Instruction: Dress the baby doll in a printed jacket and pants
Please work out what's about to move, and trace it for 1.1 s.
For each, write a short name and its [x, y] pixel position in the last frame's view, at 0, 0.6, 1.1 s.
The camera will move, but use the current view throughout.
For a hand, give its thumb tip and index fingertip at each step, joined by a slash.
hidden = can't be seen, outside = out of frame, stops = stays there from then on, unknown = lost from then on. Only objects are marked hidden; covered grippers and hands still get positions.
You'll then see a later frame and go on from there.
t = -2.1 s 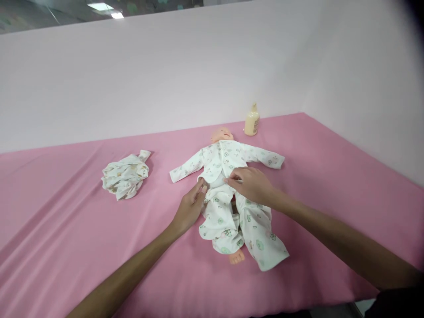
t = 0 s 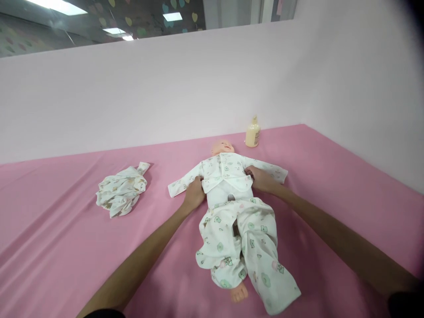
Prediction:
left hand: [208, 188]/[208, 183] [216, 181]/[216, 171] [214, 180]/[214, 169]

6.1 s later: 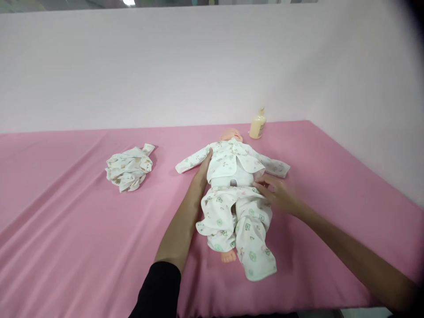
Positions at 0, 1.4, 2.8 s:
white printed baby pants: [237, 221] [237, 221] [231, 204]
right hand: [256, 186]/[255, 189] [256, 153]/[260, 160] [257, 181]/[255, 178]

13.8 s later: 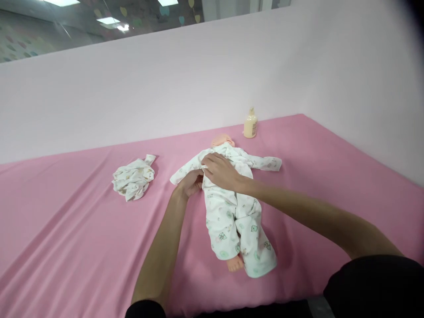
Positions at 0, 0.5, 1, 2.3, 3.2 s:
left hand: [207, 174]/[207, 174] [203, 176]/[202, 174] [198, 168]/[198, 164] [201, 160]/[201, 166] [203, 158]/[199, 167]
right hand: [209, 167]/[205, 168] [251, 173]/[246, 171] [248, 174]/[245, 172] [211, 178]/[207, 173] [217, 165]/[217, 168]

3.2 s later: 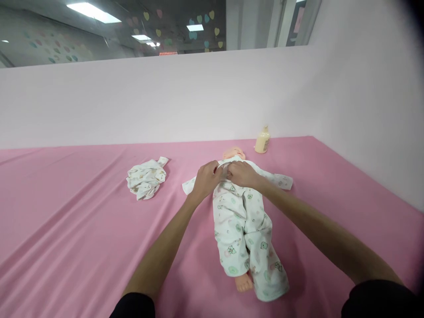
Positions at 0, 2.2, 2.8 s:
white printed baby pants: [244, 230] [242, 225] [240, 221]
left hand: [220, 167]/[215, 175] [234, 186]/[221, 192] [255, 174]/[251, 171]
right hand: [231, 175]/[231, 178] [228, 183]/[229, 183] [260, 183]/[254, 185]

